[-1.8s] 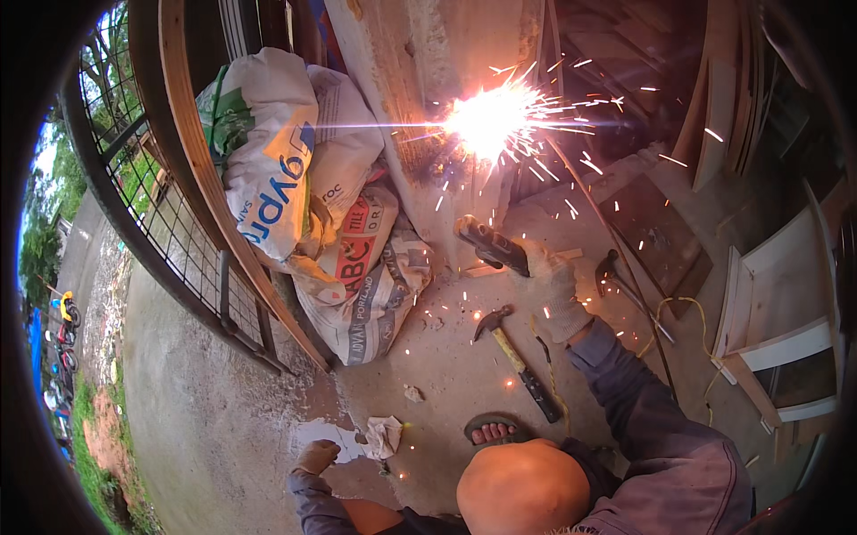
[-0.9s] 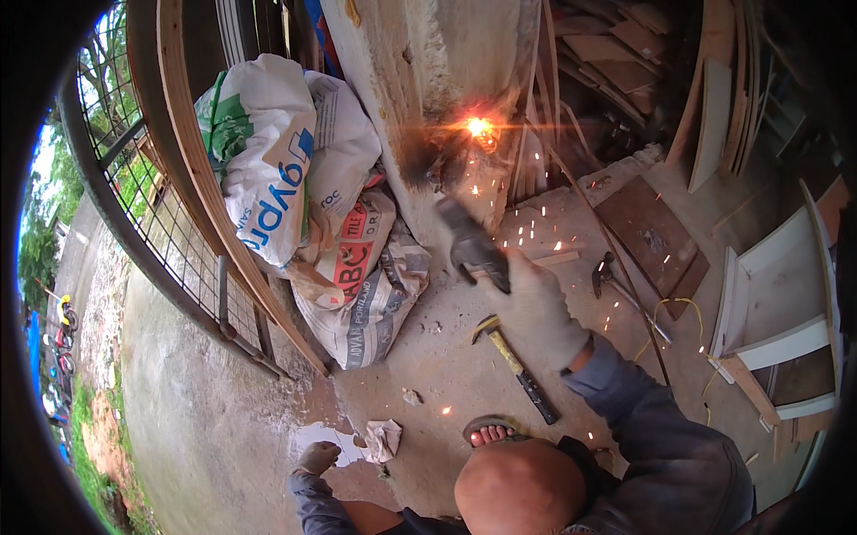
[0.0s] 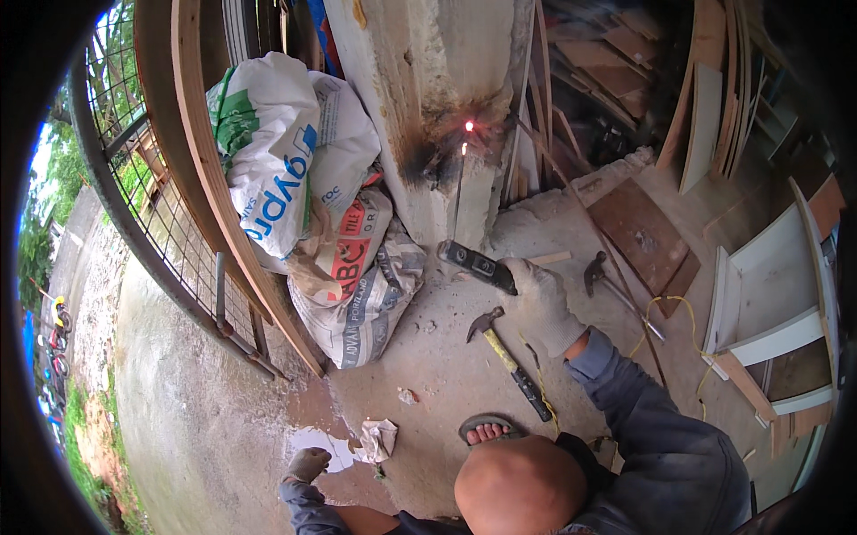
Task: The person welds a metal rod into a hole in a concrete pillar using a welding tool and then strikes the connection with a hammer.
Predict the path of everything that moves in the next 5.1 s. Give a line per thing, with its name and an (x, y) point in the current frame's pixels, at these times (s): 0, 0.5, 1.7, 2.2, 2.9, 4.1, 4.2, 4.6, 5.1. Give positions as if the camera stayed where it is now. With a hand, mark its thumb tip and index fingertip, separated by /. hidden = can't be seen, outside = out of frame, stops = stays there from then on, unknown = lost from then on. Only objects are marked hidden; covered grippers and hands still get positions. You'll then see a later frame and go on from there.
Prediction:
black welding electrode holder: (479, 266) (479, 250) (480, 245) (477, 270) (482, 249) (483, 243) stops
right hand: (501, 289)/(502, 268) (495, 270)/(500, 246) (498, 267)/(501, 246) (506, 280)/(503, 263) (503, 268)/(506, 250) (503, 266)/(508, 246) (504, 261)/(505, 241) stops

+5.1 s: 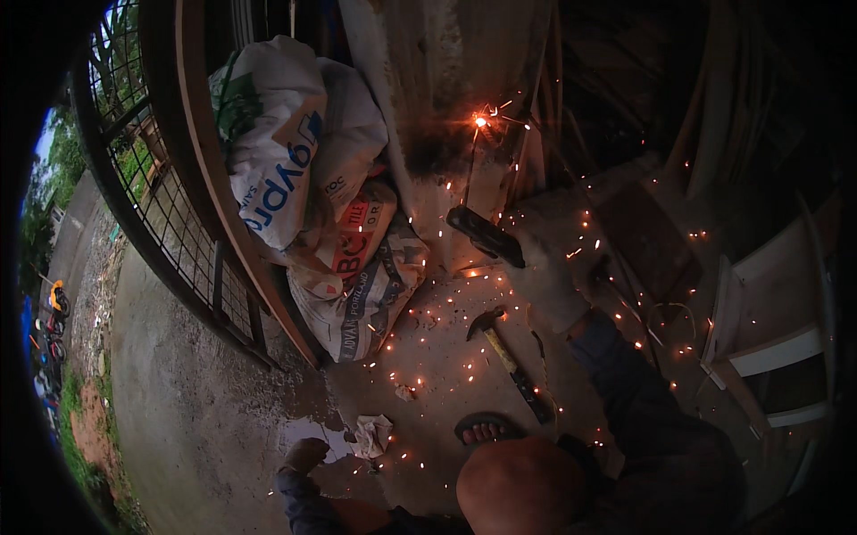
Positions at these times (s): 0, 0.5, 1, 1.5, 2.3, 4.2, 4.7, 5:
black welding electrode holder: (487, 235) (502, 243) (540, 226) (549, 229) (496, 321) (546, 316) (548, 288) (567, 294)
left hand: (325, 452)/(329, 450) (325, 449)/(326, 450) (326, 448)/(326, 450) (325, 447)/(325, 449) (329, 441)/(330, 448) (336, 452)/(336, 456) (355, 436)/(353, 430) (390, 435)/(386, 428)
right hand: (506, 252)/(509, 239) (504, 258)/(508, 236) (524, 266)/(511, 258) (512, 272)/(512, 256) (510, 340)/(506, 309) (533, 339)/(538, 326) (560, 323)/(569, 286) (579, 325)/(582, 290)

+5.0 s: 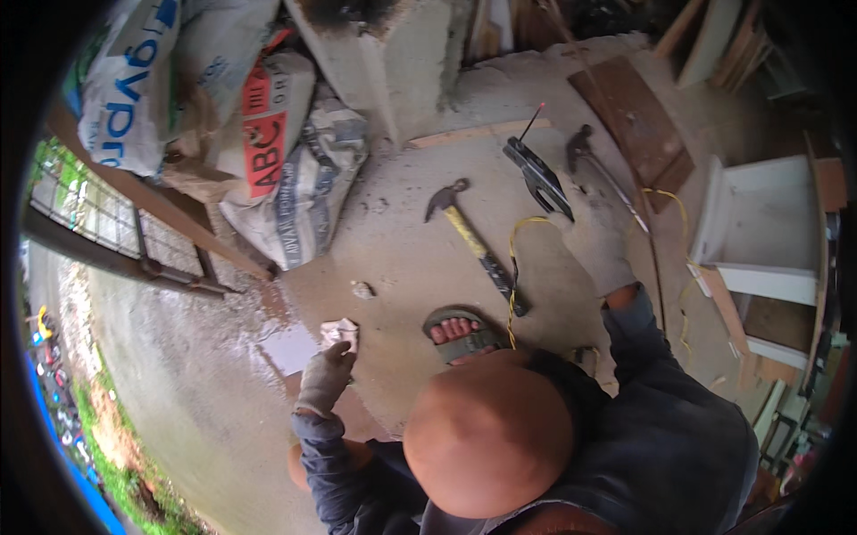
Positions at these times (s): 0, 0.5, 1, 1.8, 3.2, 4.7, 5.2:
black welding electrode holder: (540, 178) (563, 148) (550, 176) stops
claw hammer with yellow and black handle: (478, 247) (478, 247) (478, 247) (464, 100) (432, 62) (515, 56) (502, 50)
left hand: (352, 356)/(347, 347) (344, 368)/(339, 359) (344, 370)/(338, 362) (344, 364)/(341, 361) (339, 369)/(333, 362) stops
right hand: (557, 217)/(560, 174) (574, 179)/(574, 151) (523, 235)/(536, 203) (452, 136)/(458, 118) (410, 80)/(418, 76) (506, 36)/(469, 57) (484, 46)/(457, 65)

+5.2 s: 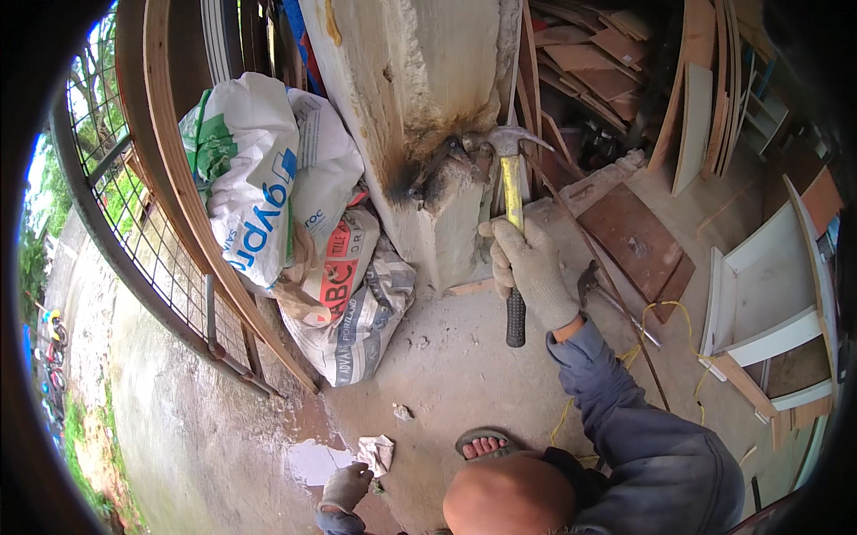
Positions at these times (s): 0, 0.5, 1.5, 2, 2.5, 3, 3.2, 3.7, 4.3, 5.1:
claw hammer with yellow and black handle: (514, 223) (531, 244) (469, 257) (478, 251) (488, 246) (490, 227) (484, 227) (488, 237) (449, 323) (501, 404)
left hand: (371, 473)/(367, 470) (372, 474)/(370, 473) (372, 476)/(367, 472) (372, 474)/(366, 471) (374, 474)/(370, 473) (375, 469)/(373, 471) (379, 465)/(376, 467) (376, 470)/(373, 470) (364, 480)/(360, 476) (297, 450)/(272, 427)
right hand: (502, 222)/(485, 236) (503, 247)/(493, 246) (453, 262)/(456, 248) (457, 252)/(460, 239) (460, 249)/(464, 235) (467, 239)/(467, 221) (468, 235)/(465, 222) (462, 242)/(466, 233) (439, 317)/(446, 308) (492, 369)/(491, 349)

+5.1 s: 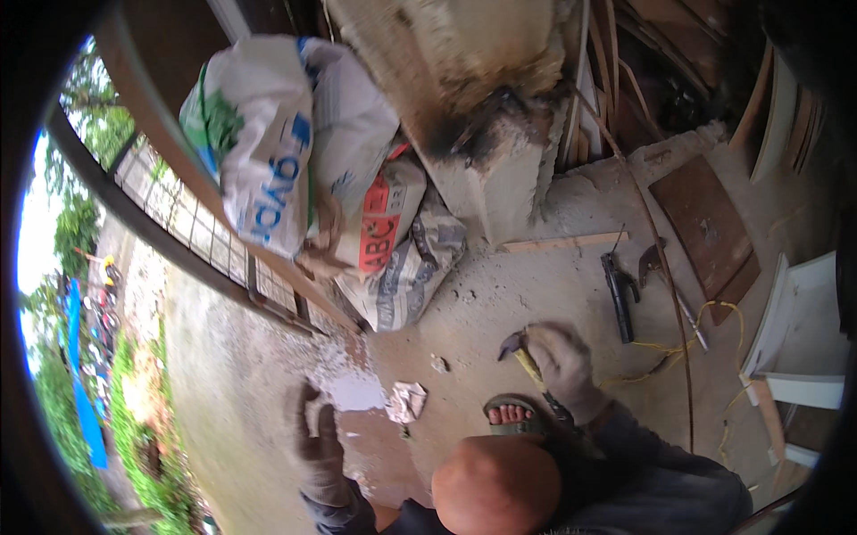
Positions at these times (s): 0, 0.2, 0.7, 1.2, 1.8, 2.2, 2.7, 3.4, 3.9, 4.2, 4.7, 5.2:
claw hammer with yellow and black handle: (538, 379) (526, 390) (526, 390) (526, 390) (526, 390) (526, 390) (526, 390) (526, 390) (526, 390) (518, 386) (524, 387) (512, 239)
red-framed eyeglasses: hidden hidden (338, 480) (371, 469) (390, 462) (396, 459) (373, 481) (383, 487) (387, 466) (391, 453) stops
right hand: (533, 349)/(536, 328) (701, 476)/(728, 443) (402, 479)/(394, 463) outside/(268, 534) outside/(297, 534) (411, 488)/(418, 484) (449, 469)/(448, 458) (458, 460)/(456, 449) (473, 467)/(463, 455) (516, 398)/(523, 371) (522, 390)/(523, 374) (482, 241)/(487, 223)

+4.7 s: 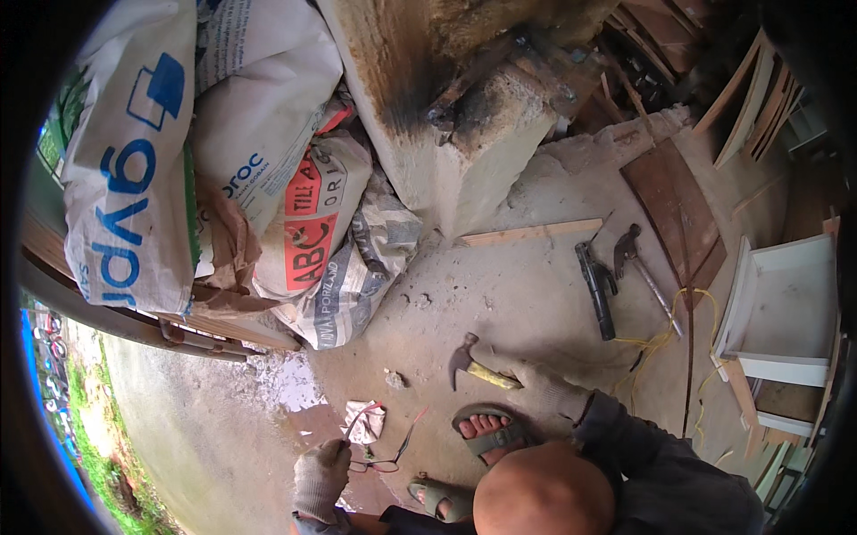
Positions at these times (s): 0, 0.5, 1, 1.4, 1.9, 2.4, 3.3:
claw hammer with yellow and black handle: (509, 383) (534, 217) (484, 205) (508, 219) (509, 208) (499, 198) (587, 159)
right hand: (507, 386)/(505, 368) (488, 216)/(494, 193) (457, 206)/(466, 186) (462, 207)/(473, 190) (473, 206)/(482, 185) (469, 198)/(480, 172) (532, 147)/(548, 141)

